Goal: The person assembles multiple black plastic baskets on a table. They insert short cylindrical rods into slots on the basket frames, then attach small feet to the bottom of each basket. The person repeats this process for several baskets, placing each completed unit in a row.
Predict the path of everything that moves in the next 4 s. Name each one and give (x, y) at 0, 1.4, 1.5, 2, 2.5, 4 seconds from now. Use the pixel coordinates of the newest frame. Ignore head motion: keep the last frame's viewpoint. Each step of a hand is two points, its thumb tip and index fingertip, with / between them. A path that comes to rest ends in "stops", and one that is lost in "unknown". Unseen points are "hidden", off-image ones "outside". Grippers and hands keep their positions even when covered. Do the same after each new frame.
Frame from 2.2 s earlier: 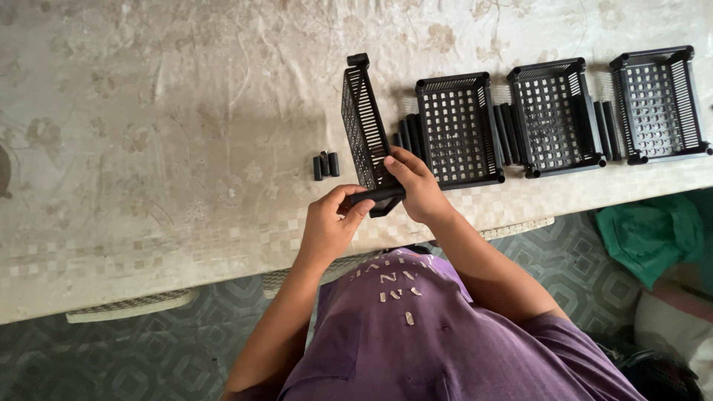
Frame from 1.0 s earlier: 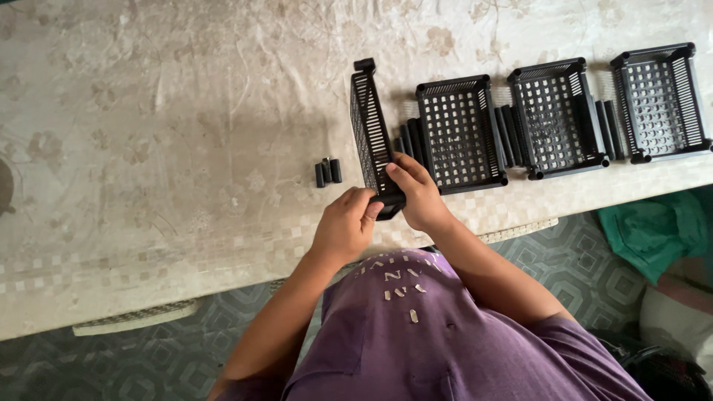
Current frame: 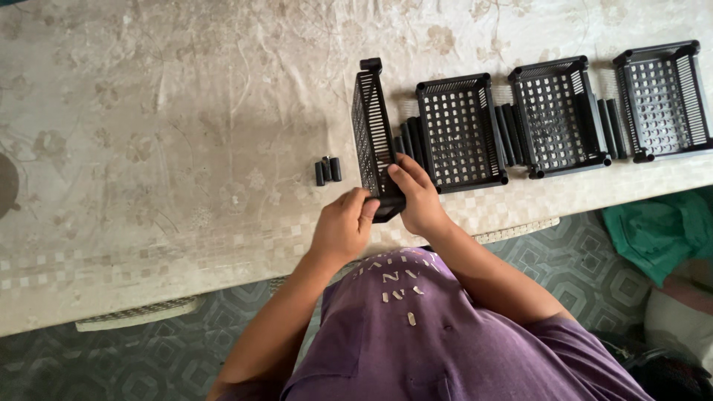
black plastic basket: (375, 138) (379, 130) (387, 125) (382, 131) (356, 136) (377, 143)
short black plastic foot: (373, 202) (375, 216) (376, 211) (377, 217) hidden (366, 196)
left hand: (378, 199)/(372, 196) (377, 214)/(373, 211) (379, 218)/(375, 208) (380, 217)/(377, 233) (386, 189)/(341, 138) (337, 159)/(331, 152)
right hand: (394, 168)/(386, 157) (394, 183)/(388, 169) (400, 179)/(393, 163) (396, 192)/(391, 173) (386, 201)/(386, 193) (390, 169)/(393, 162)

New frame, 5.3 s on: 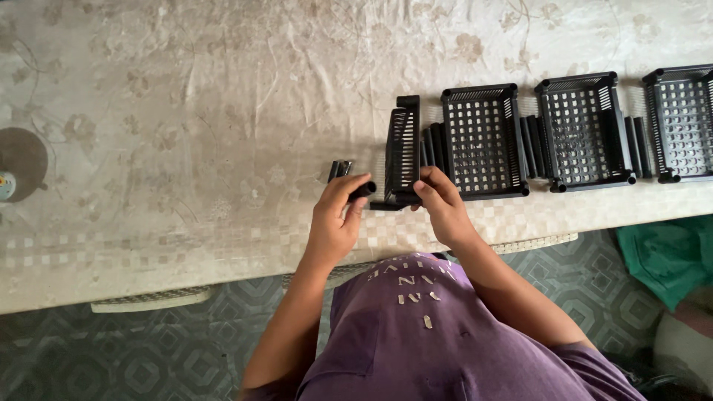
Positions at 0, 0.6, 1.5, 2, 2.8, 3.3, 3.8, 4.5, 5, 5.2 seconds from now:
black plastic basket: (403, 153) (392, 149) stops
short black plastic foot: (362, 190) (370, 200) (369, 202) (372, 200) (373, 199) (376, 201) (373, 203) (380, 202) stops
left hand: (367, 199)/(368, 177) (378, 208)/(378, 189) (385, 206)/(377, 192) (380, 210)/(368, 181) (382, 199)/(376, 192) (381, 200)/(374, 195) (379, 204)/(374, 195) (385, 206)/(377, 197) (385, 206)/(377, 196) (385, 199)/(379, 197)
right hand: (417, 183)/(412, 182) (411, 178)/(404, 175) (411, 178)/(402, 176) (409, 176)/(402, 177) (411, 175)/(403, 175) (411, 176)/(401, 173) (410, 178)/(407, 163) (412, 177)/(398, 172) (412, 179)/(406, 163) (415, 177)/(408, 161)

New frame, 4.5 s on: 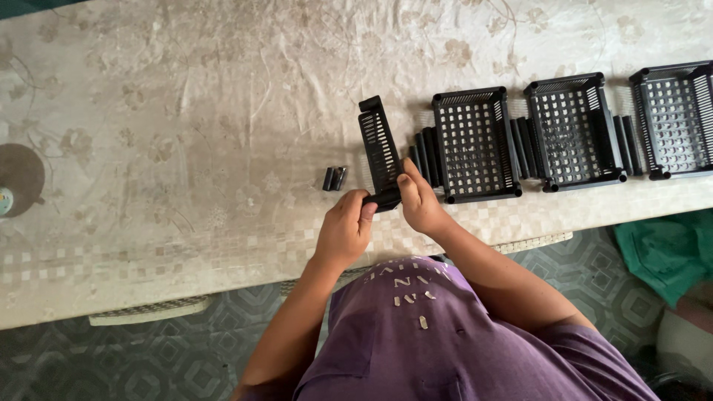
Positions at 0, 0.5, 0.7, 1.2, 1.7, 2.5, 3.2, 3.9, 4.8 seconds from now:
black plastic basket: (380, 151) (382, 151) (384, 151) (379, 149) (381, 152) (396, 141) (379, 148) (377, 144) (381, 143)
short black plastic foot: hidden hidden hidden hidden hidden (363, 144) (353, 119) stops
short black plastic foot: (328, 178) (328, 178) (328, 178) (328, 178) (328, 178) (328, 178) (328, 178) hidden (343, 184)
left hand: (376, 204)/(368, 196) (376, 204)/(368, 195) (376, 197)/(370, 196) (375, 197)/(370, 196) (374, 205)/(370, 193) (378, 213)/(376, 202) (371, 216)/(370, 195) (343, 179)/(341, 171) (349, 192)/(343, 181)
right hand: (402, 175)/(389, 171) (403, 177)/(397, 162) (406, 176)/(399, 160) (403, 173)/(395, 159) (404, 176)/(390, 171) (413, 191)/(410, 182) (393, 223)/(392, 199) (400, 195)/(398, 198) (402, 191)/(401, 197)

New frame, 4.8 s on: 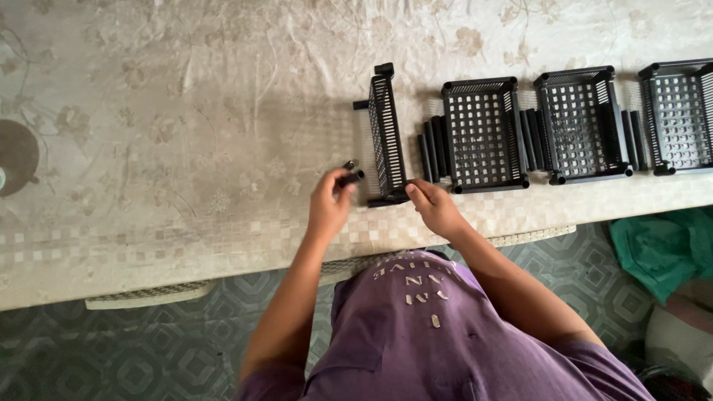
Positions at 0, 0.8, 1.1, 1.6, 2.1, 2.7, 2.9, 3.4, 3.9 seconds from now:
short black plastic foot: (351, 178) (378, 200) (381, 197) (385, 196) (390, 197) (391, 197) (387, 199) (398, 195) (395, 197)
left hand: (354, 185)/(348, 174) (383, 203)/(381, 188) (385, 201)/(382, 189) (387, 203)/(377, 189) (385, 194)/(382, 200) (387, 196)/(381, 191) (387, 207)/(377, 196) (393, 197)/(385, 191) (392, 194)/(388, 206)

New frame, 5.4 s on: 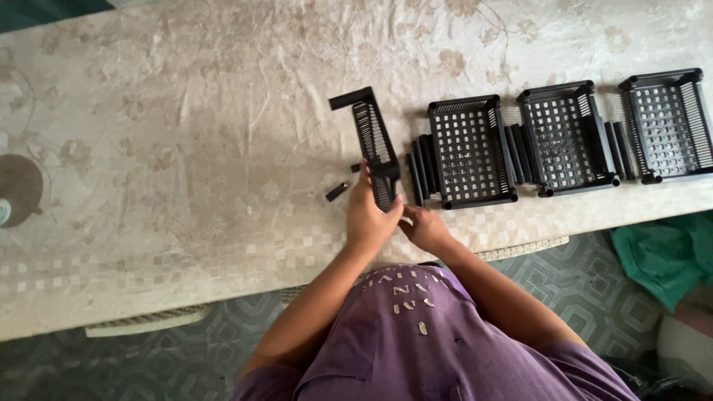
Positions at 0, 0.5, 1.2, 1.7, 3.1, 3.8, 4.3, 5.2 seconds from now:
black plastic basket: (377, 150) (385, 160) (392, 161) (391, 157) (387, 156) (383, 158) (380, 159) (380, 150)
short black plastic foot: (341, 101) (357, 115) (364, 116) (361, 115) (352, 116) (343, 123) (342, 123) (346, 111)
short black plastic foot: (336, 192) (336, 192) (354, 187) (377, 199) (378, 204) (375, 208) (376, 207) (364, 201)
left hand: (401, 195)/(376, 159) (400, 213)/(373, 175) (352, 196)/(355, 183) (369, 209)/(371, 190) (380, 207)/(372, 200) (384, 210)/(371, 205) (380, 199)/(370, 210) (371, 204)/(359, 184)
right hand: (400, 222)/(397, 211) (413, 191)/(406, 178) (416, 188)/(414, 177) (410, 186)/(403, 180) (403, 187)/(395, 175) (405, 187)/(395, 174) (404, 187)/(395, 174) (413, 181)/(398, 167)

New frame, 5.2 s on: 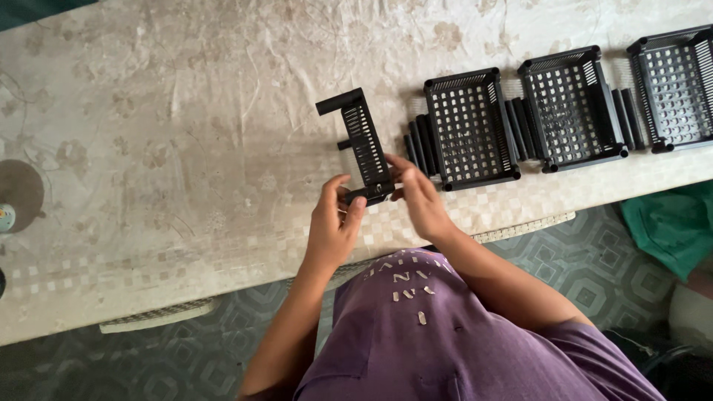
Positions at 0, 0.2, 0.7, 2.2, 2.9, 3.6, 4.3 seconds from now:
black plastic basket: (365, 145) (361, 145) (361, 145) (361, 158) (367, 161) (368, 145) (366, 151)
long black plastic rod: (411, 151) (411, 151) (411, 151) (396, 147) (382, 159) (317, 203) (319, 212)
left hand: (362, 199)/(350, 178) (347, 201)/(336, 180) (384, 155)/(354, 112) (362, 208)/(368, 208) (356, 215)/(331, 198) (354, 215)/(341, 196) (352, 219)/(348, 210)
right hand: (405, 172)/(390, 158) (423, 172)/(420, 158) (406, 184)/(422, 180) (412, 174)/(410, 169) (388, 177)/(390, 166) (353, 210)/(345, 199) (354, 217)/(345, 207)

